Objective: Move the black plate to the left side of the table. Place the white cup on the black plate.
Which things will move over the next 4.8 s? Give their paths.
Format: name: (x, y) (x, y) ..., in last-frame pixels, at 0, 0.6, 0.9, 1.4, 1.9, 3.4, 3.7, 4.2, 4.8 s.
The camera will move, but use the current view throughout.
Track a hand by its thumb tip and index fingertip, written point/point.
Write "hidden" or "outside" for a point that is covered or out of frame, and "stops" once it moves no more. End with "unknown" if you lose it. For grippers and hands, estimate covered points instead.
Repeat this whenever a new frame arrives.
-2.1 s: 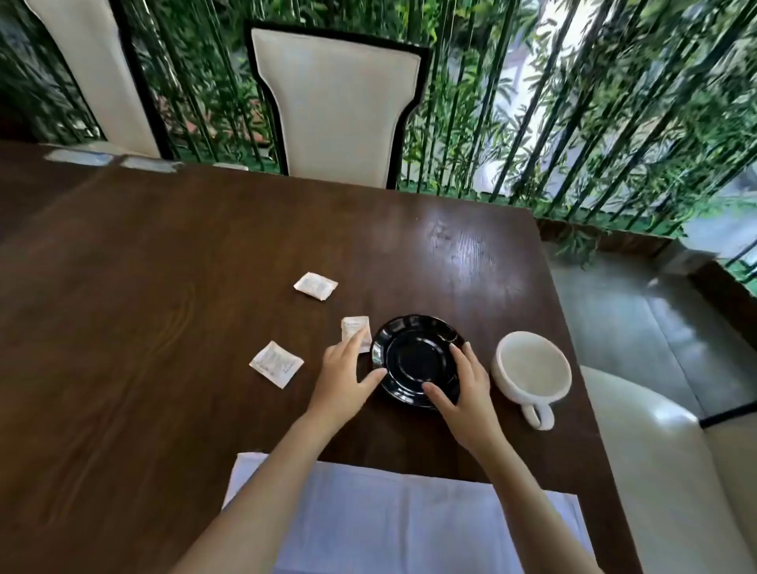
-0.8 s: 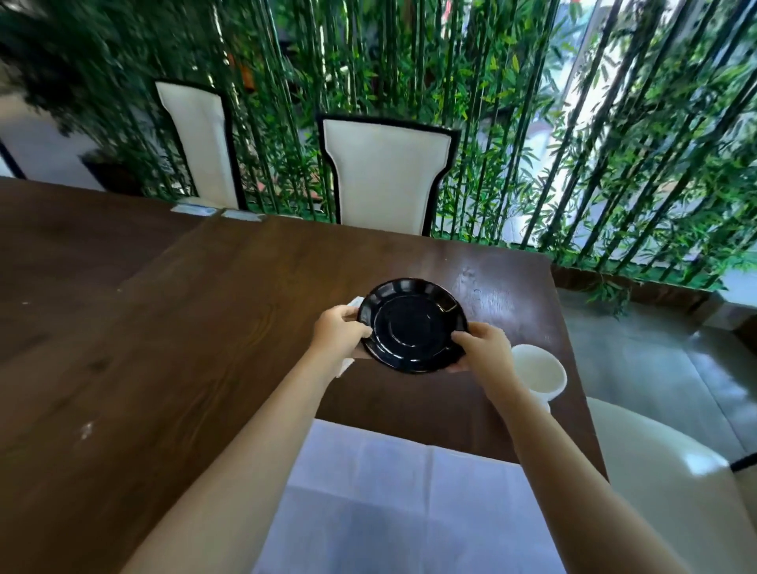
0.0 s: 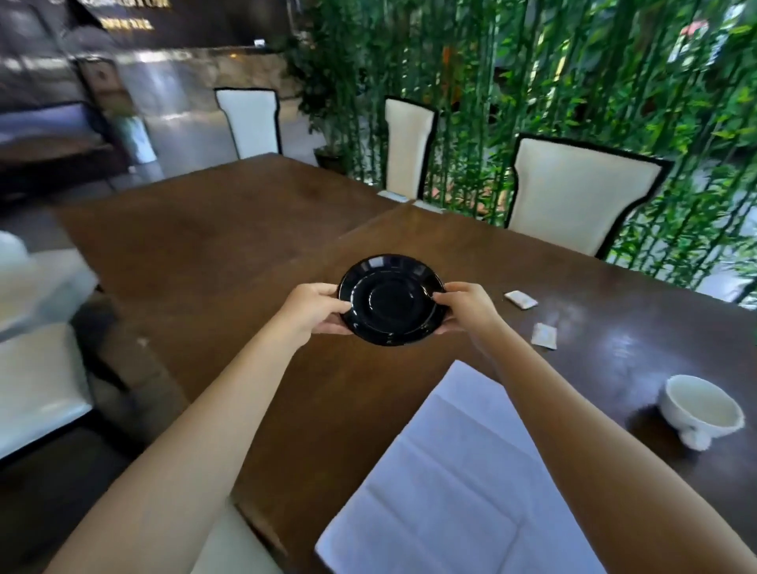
black plate: (392, 299) (285, 402) (280, 417) (283, 419) (284, 419) hidden hidden hidden hidden
white cup: (700, 408) (700, 408) (700, 408) (700, 408) (700, 408) (700, 408) (700, 408) (699, 401) (683, 398)
left hand: (351, 309)/(355, 296) (251, 425)/(254, 406) (248, 442)/(249, 426) (253, 445)/(252, 431) (241, 436)/(230, 421) (604, 409)/(609, 381) (654, 419)/(653, 366) (681, 423)/(690, 376) (673, 422)/(675, 375)
right hand: (436, 300)/(429, 299) (331, 392)/(323, 392) (323, 403)/(314, 403) (324, 406)/(321, 398) (331, 402)/(330, 391) (678, 475)/(707, 473) (686, 432)/(709, 447) (705, 435)/(702, 444) (693, 432)/(695, 453)

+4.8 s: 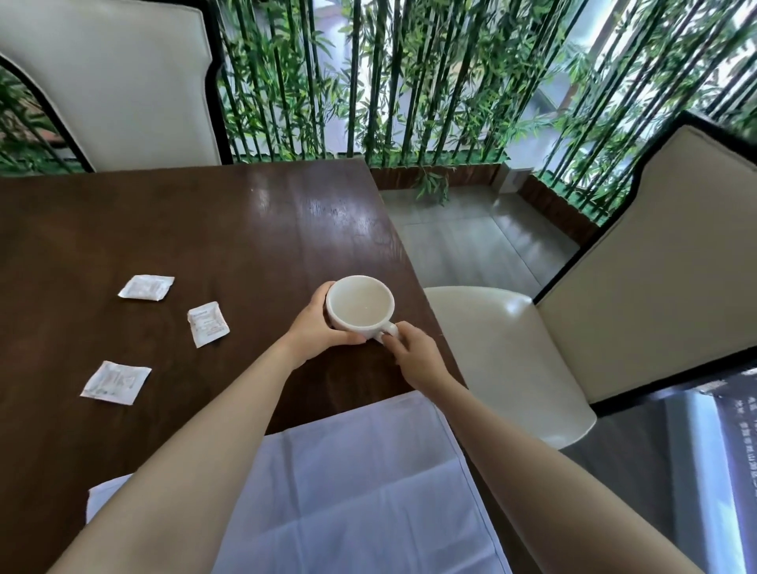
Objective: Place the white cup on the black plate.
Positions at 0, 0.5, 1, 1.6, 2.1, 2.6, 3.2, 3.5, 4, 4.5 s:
white cup: (360, 307) (349, 264) (302, 228) hidden hidden hidden outside outside outside outside
left hand: (367, 339)/(343, 282) (362, 305)/(329, 236) (331, 300)/(261, 187) unknown
right hand: (383, 333)/(393, 350) (382, 299)/(386, 311) (369, 281)/(377, 296) unknown

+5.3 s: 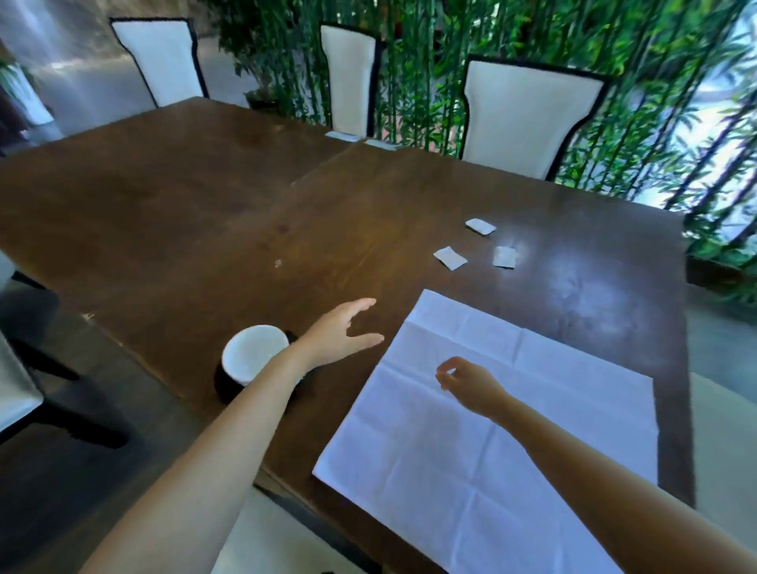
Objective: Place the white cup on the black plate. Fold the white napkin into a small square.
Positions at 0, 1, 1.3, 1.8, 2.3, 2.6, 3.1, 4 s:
white cloth napkin: (491, 426) (491, 426) (468, 417) (485, 403) (503, 377) (497, 384) (496, 407) (488, 417)
left hand: (383, 332)/(375, 297) (476, 494)/(453, 440) (477, 503)/(453, 444) (434, 458)/(453, 457) (491, 348)/(494, 362) (492, 322)/(491, 329) (441, 303)/(445, 310) (420, 301)/(420, 301)
right hand: (439, 373)/(437, 374) outside/(528, 524) outside/(538, 546) (585, 514)/(577, 501) (653, 466)/(651, 441) (662, 410)/(657, 402) (634, 388)/(653, 383) (632, 392)/(656, 383)

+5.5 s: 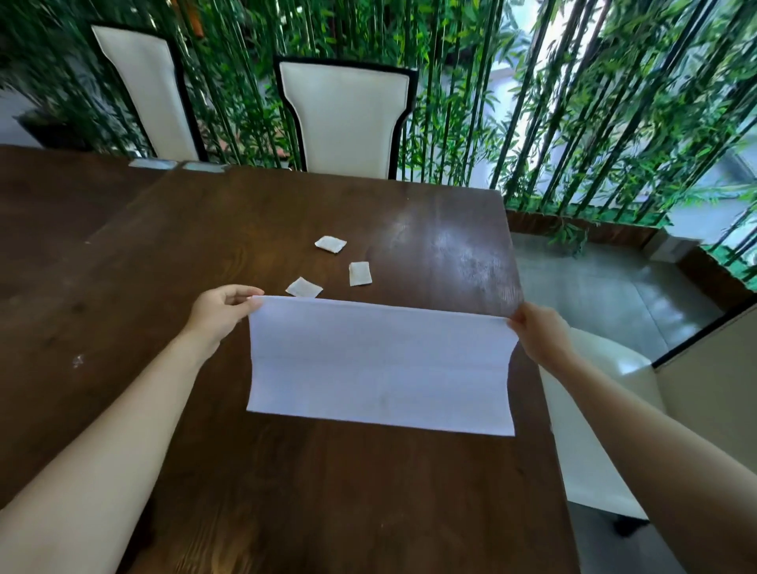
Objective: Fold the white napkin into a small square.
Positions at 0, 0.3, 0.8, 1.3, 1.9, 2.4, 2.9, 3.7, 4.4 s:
white cloth napkin: (383, 365) (380, 327) (366, 326) (366, 303) (365, 390) (368, 418) (363, 392) stops
left hand: (260, 298)/(262, 290) (236, 272)/(242, 269) (200, 279)/(203, 274) (213, 271)/(213, 264) (232, 460)/(233, 455) (227, 500)/(229, 494) (225, 409)/(229, 406) (236, 388)/(239, 386) (234, 399)/(232, 391)
right hand: (513, 320)/(519, 325) (523, 287)/(524, 292) (514, 283)/(519, 289) (513, 269)/(519, 274) (505, 401)/(508, 408) (510, 426)/(512, 428) (485, 355)/(485, 359) (465, 339)/(467, 344) (466, 340)/(468, 338)

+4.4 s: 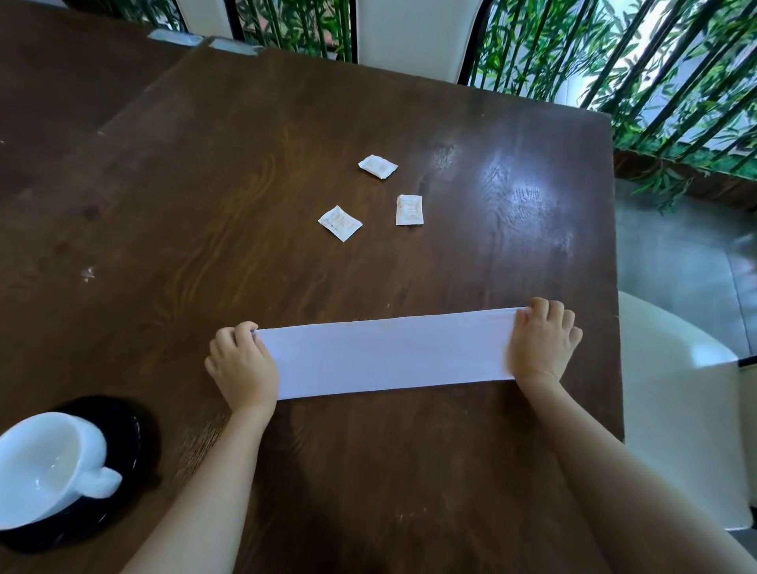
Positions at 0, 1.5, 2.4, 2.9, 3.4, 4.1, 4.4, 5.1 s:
left hand: (251, 343)/(250, 334) (249, 342)/(250, 335) (261, 336)/(253, 310) (342, 342)/(321, 311) (318, 344)/(303, 311) (317, 348)/(291, 312) (315, 347)/(292, 309) (386, 364)/(377, 324)
right hand: (533, 314)/(536, 311) (537, 309)/(526, 306) (530, 302)/(529, 303) (529, 302)/(533, 289) (380, 340)/(382, 307) (476, 318)/(483, 286) (491, 314)/(489, 284) (535, 331)/(541, 351)

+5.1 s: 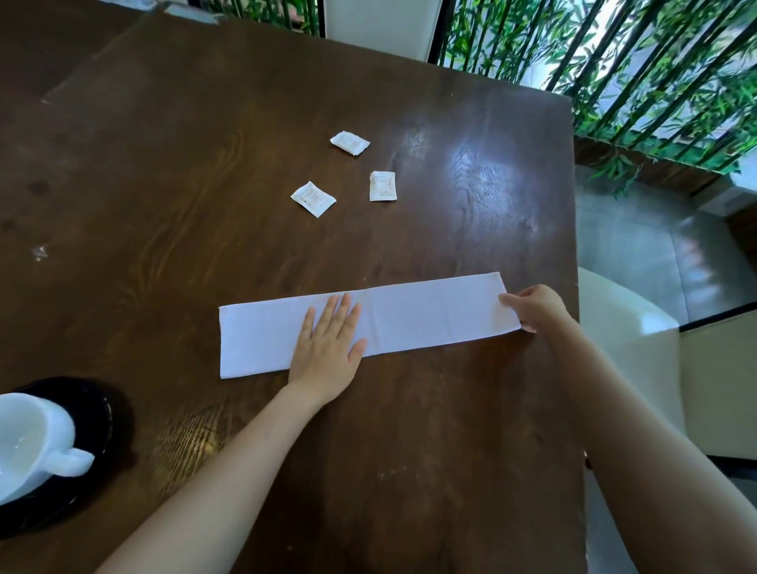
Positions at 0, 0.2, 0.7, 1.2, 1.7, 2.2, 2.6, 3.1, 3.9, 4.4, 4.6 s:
white cloth napkin: (371, 322) (374, 321) (400, 317) (347, 328) (325, 325) (319, 326) (325, 326) (322, 327) (322, 327) (355, 319) (364, 316)
left hand: (363, 335)/(353, 296) (364, 336)/(354, 296) (406, 233)/(405, 201) (347, 211)/(352, 234) (268, 299)/(271, 296) (279, 288)/(290, 296) (343, 296)/(355, 279) (366, 338)/(350, 299) (263, 339)/(228, 313) (316, 306)/(309, 288) (365, 307)/(363, 297)
right hand: (503, 299)/(509, 318) (500, 305)/(506, 310) (507, 222)/(514, 236) (341, 224)/(363, 244) (369, 273)/(375, 295) (371, 310)/(353, 313) (390, 311)/(388, 312) (399, 312)/(402, 292) (372, 323)/(372, 288) (412, 319)/(398, 301) (415, 328)/(396, 314)

